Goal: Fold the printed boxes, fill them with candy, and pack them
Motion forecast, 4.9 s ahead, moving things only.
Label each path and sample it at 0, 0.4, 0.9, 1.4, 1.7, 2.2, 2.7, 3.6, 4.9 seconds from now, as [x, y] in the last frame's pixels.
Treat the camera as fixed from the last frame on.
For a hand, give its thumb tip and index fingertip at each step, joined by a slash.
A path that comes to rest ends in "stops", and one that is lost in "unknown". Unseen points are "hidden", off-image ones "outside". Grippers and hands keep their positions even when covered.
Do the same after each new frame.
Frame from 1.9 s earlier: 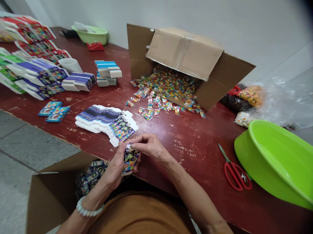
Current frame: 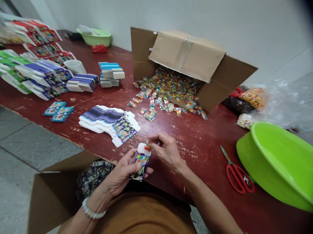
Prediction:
purple printed candy box: [140, 164] [136, 163] [134, 164] [134, 163] [134, 161] [134, 163] stops
left hand: [146, 165]/[145, 153] [138, 146]/[143, 147] [135, 141]/[142, 151] [138, 146]/[140, 138] [135, 144]/[140, 138] [135, 142]/[141, 139] [138, 143]/[140, 137] [134, 142]/[142, 139] unknown
right hand: [148, 143]/[146, 141] [144, 143]/[142, 136] [139, 149]/[135, 148] [136, 153]/[144, 138] [138, 151]/[141, 150] [139, 150]/[138, 151] [138, 148]/[137, 146] [135, 150]/[136, 150] [136, 155]/[135, 151]

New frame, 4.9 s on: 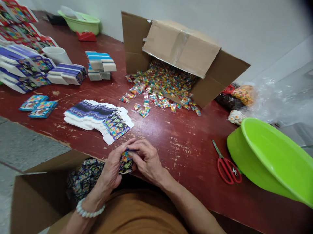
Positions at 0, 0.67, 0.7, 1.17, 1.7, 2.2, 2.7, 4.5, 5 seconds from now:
right hand: [129, 153]/[128, 149] [133, 156]/[135, 145] [133, 156]/[135, 145] [133, 156]/[133, 151] [133, 156]/[132, 154] [135, 157]/[133, 158] [132, 158]/[129, 148] [130, 161]/[129, 144] [126, 171]/[119, 145]

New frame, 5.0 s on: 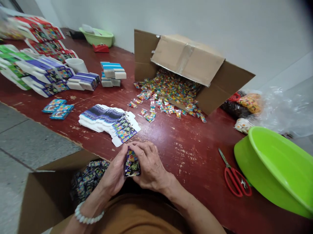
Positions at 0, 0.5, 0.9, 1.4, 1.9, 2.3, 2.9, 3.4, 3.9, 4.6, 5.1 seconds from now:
purple printed candy box: [124, 129] [123, 130] [125, 130] [121, 170] [130, 166] [132, 169] [135, 175] [140, 156] [143, 155] [145, 161] [144, 167]
right hand: [133, 173]/[127, 147] [127, 139]/[136, 125] [135, 130]/[138, 132] [130, 146]/[128, 147] [134, 154]/[137, 141] [134, 168]/[132, 162] [138, 172]/[143, 172] [145, 148]/[147, 154] [145, 150]/[148, 139] [147, 152]/[144, 145] [147, 150]/[148, 152]

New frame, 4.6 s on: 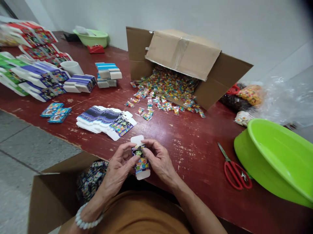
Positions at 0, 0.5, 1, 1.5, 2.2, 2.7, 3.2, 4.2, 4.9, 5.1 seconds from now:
purple printed candy box: [141, 159] [139, 165] [138, 165] [138, 164] [137, 165] [127, 150] [127, 149] [142, 166] [137, 168] [135, 171]
small clear candy packet: hidden hidden hidden hidden [147, 117] [145, 118] [145, 141] [148, 156] hidden hidden
small clear candy packet: hidden hidden hidden hidden [150, 114] [150, 113] [156, 125] stops
left hand: [140, 156]/[135, 146] [141, 153]/[139, 152] [140, 153]/[134, 143] [138, 147]/[147, 160] [138, 147]/[144, 143] [134, 147]/[133, 143] [129, 144]/[120, 140] [147, 171]/[148, 162] [143, 152]/[146, 155] [138, 146]/[144, 154]
right hand: [143, 150]/[140, 143] [142, 149]/[145, 150] [142, 149]/[143, 149] [141, 149]/[141, 150] [141, 154]/[140, 158] [145, 123]/[144, 118] [152, 138]/[148, 138] [146, 150]/[144, 145] [142, 156]/[143, 154] [142, 159]/[140, 161]

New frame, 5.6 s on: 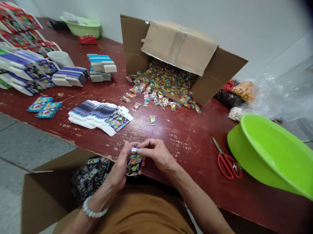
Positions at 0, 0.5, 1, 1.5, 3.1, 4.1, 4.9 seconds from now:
purple printed candy box: [118, 120] [118, 120] [118, 120] [118, 120] [118, 120] [116, 122] [124, 154]
right hand: [135, 151]/[139, 151] [134, 152]/[138, 153] [137, 150]/[140, 150] [136, 151]/[140, 150] [127, 182]/[129, 144] [124, 122]/[130, 118] [131, 146]/[130, 135]

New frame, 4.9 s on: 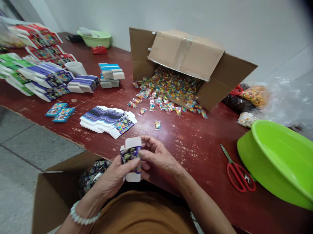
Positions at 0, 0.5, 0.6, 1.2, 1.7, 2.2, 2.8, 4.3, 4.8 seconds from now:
purple printed candy box: [131, 159] [135, 161] [134, 163] [134, 157] [136, 157] [139, 167] [130, 165] hidden [130, 174]
small clear candy packet: [158, 125] [158, 125] [158, 125] [158, 125] [158, 125] [158, 125] [158, 125] [140, 147] [138, 161]
left hand: [144, 161]/[145, 162] [144, 167]/[140, 176] [144, 167]/[139, 178] [148, 160]/[142, 160] [140, 155]/[127, 140] [136, 155]/[136, 153] [130, 145]/[140, 150] unknown
right hand: [137, 152]/[136, 141] [137, 162]/[136, 156] [140, 164]/[139, 160] [140, 153]/[142, 146] [142, 149]/[145, 139] [141, 150]/[143, 153] [135, 150]/[135, 153] [141, 145]/[137, 141] [138, 165]/[133, 163]

